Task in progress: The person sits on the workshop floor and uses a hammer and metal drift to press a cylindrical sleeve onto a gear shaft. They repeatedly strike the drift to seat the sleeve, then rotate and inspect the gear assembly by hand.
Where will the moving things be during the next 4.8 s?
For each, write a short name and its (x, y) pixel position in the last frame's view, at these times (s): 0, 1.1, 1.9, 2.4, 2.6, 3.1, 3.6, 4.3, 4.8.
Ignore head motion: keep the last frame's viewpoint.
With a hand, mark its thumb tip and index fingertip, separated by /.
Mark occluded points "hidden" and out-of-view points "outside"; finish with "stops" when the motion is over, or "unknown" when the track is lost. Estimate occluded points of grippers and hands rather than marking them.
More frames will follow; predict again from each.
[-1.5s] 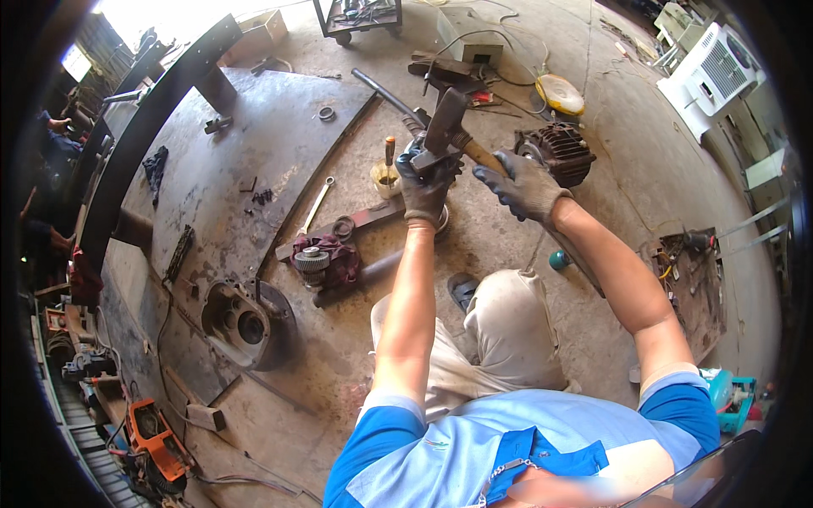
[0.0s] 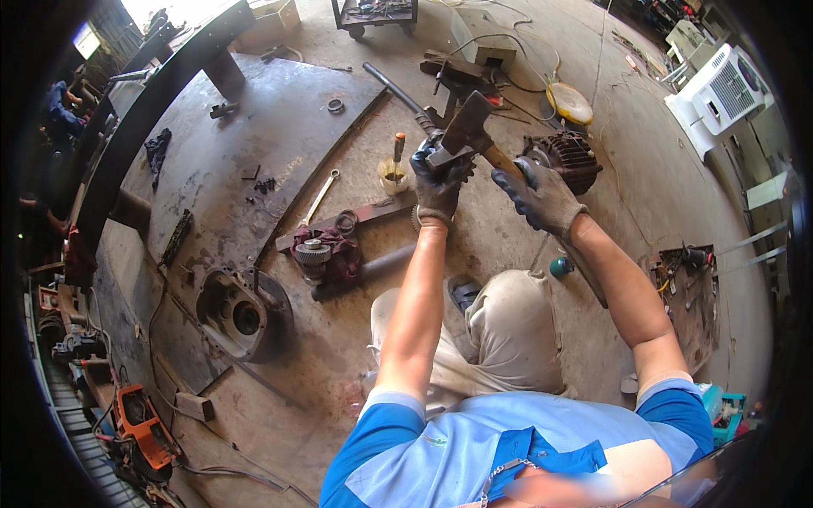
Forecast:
hammer with wooden handle: (493, 151) (535, 116) (526, 311) (515, 304) stops
T-shaped metal drift: (445, 150) (450, 149) (434, 151) (415, 160) (411, 154) (487, 106) (492, 234) (489, 256) (481, 254)
small toothed sprocket: hidden (439, 153) (439, 153) (433, 173) (428, 168) (489, 164) (505, 254) (488, 301) (492, 301)
short dark steel tube: hidden hidden (449, 187) (454, 185) (450, 183) (505, 248) (539, 293) (563, 327) (563, 327)
left hand: (465, 161)/(447, 145) (444, 154)/(437, 140) (432, 163)/(419, 150) (408, 175)/(402, 161) (401, 167)/(398, 150) (458, 121)/(454, 102) (491, 235)/(491, 231) (489, 256)/(483, 255) (441, 225)/(417, 210)
right hand: (497, 173)/(511, 186) (518, 143)/(512, 144) (529, 328)/(539, 319) (422, 206)/(435, 170) (415, 205)/(422, 170) (463, 190)/(477, 153) (531, 296)/(539, 288) (516, 314)/(524, 297) (491, 316)/(490, 284)

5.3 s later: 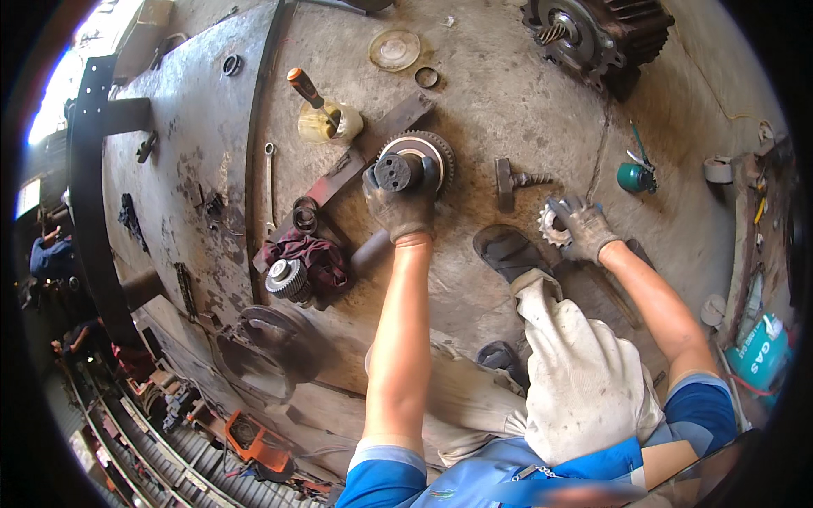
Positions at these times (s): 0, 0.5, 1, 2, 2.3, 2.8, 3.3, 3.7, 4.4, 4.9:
small toothed sprocket: (556, 224) (565, 218) (574, 212) stops
small metal sleeve ring: (427, 77) (427, 77) (427, 77) (427, 77) (427, 77) (434, 73) (452, 75) (409, 165) (393, 172) (393, 171)
left hand: (432, 163)/(392, 159) (361, 201)/(355, 210) (329, 262)/(321, 265) (361, 251)/(351, 251) (365, 241)/(355, 238) (359, 248)/(348, 243) (358, 234)/(344, 226) (376, 201)/(359, 190) (368, 217)/(350, 206) (369, 217)/(350, 205)
right hand: (560, 248)/(553, 201) (460, 186)/(450, 138) (416, 165)/(405, 122) (404, 171)/(419, 127) (445, 165)/(440, 146) (437, 82)/(433, 60) (460, 83)/(449, 68) (438, 181)/(407, 128) (418, 182)/(382, 140) (417, 189)/(378, 140)

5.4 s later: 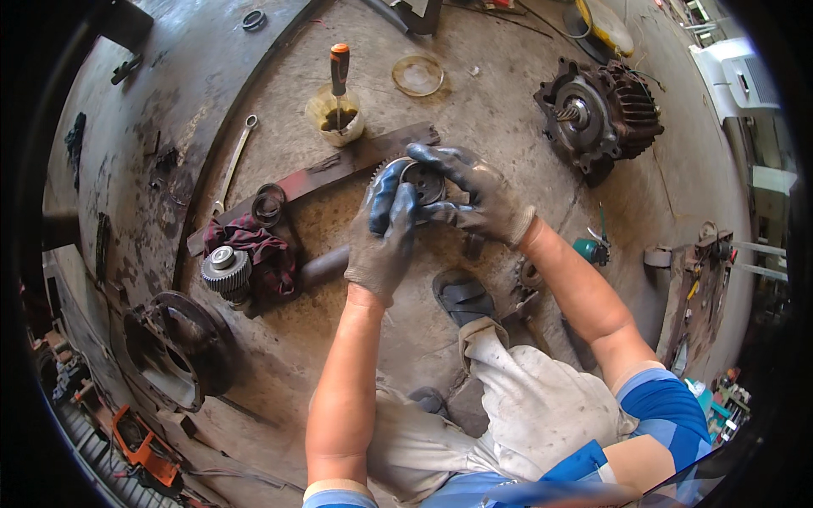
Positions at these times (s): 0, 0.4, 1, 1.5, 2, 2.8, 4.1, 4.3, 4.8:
small metal sleeve ring: (423, 183) (417, 185) (424, 174) (435, 166) (430, 166) (422, 179) stops
left hand: (409, 192)/(402, 171) (383, 181)/(390, 168) (316, 204)/(321, 204) (291, 251)/(288, 242) (331, 245)/(306, 225) (448, 194)/(400, 145) stops
right hand: (427, 218)/(415, 152) (435, 182)/(421, 153) (423, 179)/(418, 145) (429, 177)/(420, 130) (426, 183)/(419, 132) (439, 179)/(421, 161) (438, 175)/(421, 161) (438, 179)/(421, 162) (448, 174)/(423, 161)

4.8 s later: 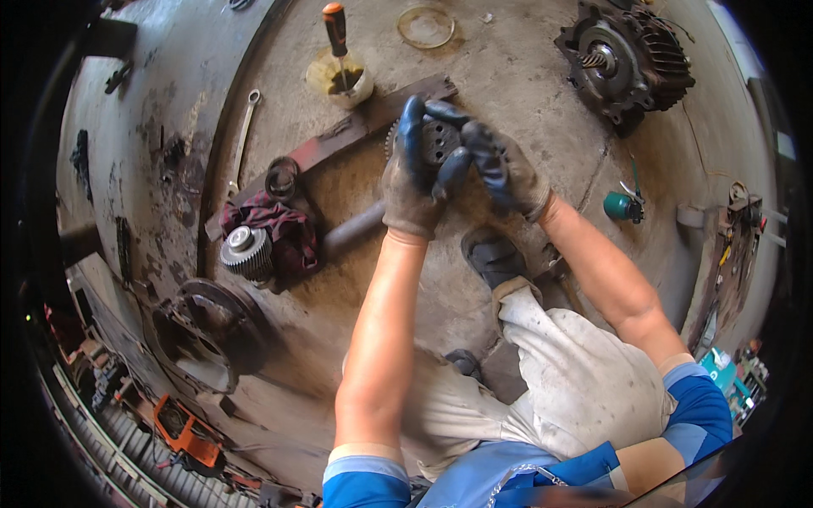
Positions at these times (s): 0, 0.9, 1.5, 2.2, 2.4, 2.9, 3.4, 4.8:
large gear shaft with bearing: (429, 144) (430, 146) (430, 144) (428, 145) (432, 143) (440, 141) (423, 149) (414, 150)
small metal sleeve ring: (437, 138) (447, 136) (450, 125) (444, 131) (447, 128) (439, 142) hidden hidden
left hand: (466, 156)/(412, 101) (429, 209)/(379, 160) (386, 234)/(327, 190) (399, 223)/(348, 177) (405, 217)/(360, 170) (466, 163)/(405, 119) (433, 143)/(414, 122) (415, 166)/(405, 124)
right hand: (468, 129)/(439, 116) (451, 159)/(442, 118) (449, 150)/(436, 106) (446, 156)/(438, 108) (453, 147)/(442, 111) (481, 149)/(470, 102) (503, 180)/(502, 140) (511, 204)/(511, 178)

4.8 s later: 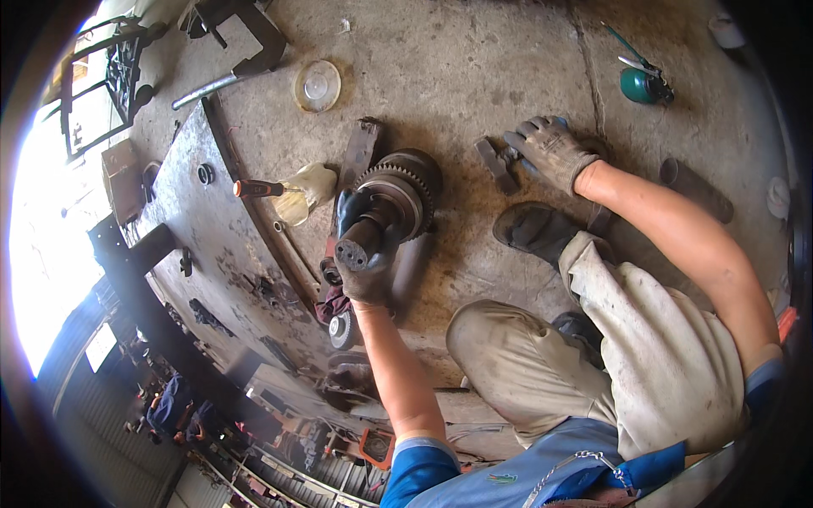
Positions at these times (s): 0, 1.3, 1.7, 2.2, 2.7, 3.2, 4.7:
hammer with wooden handle: (602, 225) (602, 225) (602, 225) (634, 195) stops
left hand: (393, 225)/(360, 201) (386, 230)/(369, 214) (420, 220)/(370, 211) (403, 195)/(365, 190) (413, 207)/(366, 194) (404, 172)/(364, 175) (410, 213)/(363, 191)
right hand: (528, 159)/(510, 135) (514, 155)/(510, 131) (558, 156)/(552, 117) (619, 198)/(629, 151) (628, 202)/(630, 175) stops

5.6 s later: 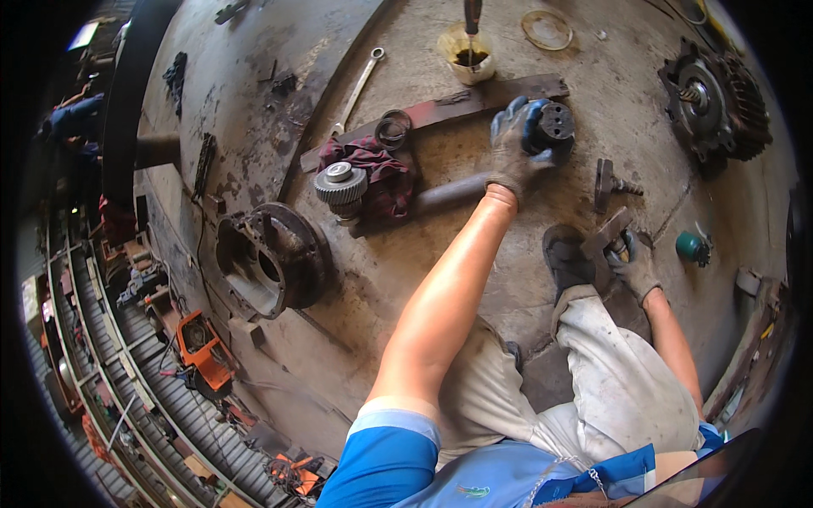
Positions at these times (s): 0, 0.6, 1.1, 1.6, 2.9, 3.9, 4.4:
hammer with wooden handle: (620, 251) (636, 163) (621, 142) (629, 146) (621, 157) (614, 187) (600, 201)
large gear shaft with bearing: (544, 130) (531, 133) (524, 132) (532, 132) (548, 139) (541, 132) (541, 128)
left hand: (559, 155)/(538, 101) (533, 155)/(512, 114) (538, 152)/(512, 117) (546, 151)/(526, 110) (546, 103)/(535, 94) (559, 156)/(541, 113) (556, 154)/(545, 98)
right hand: (610, 253)/(621, 234) (602, 162)/(604, 154) (584, 152)/(595, 125) (588, 154)/(601, 128) (581, 160)/(592, 140) (584, 199)/(600, 161) (586, 204)/(597, 160)

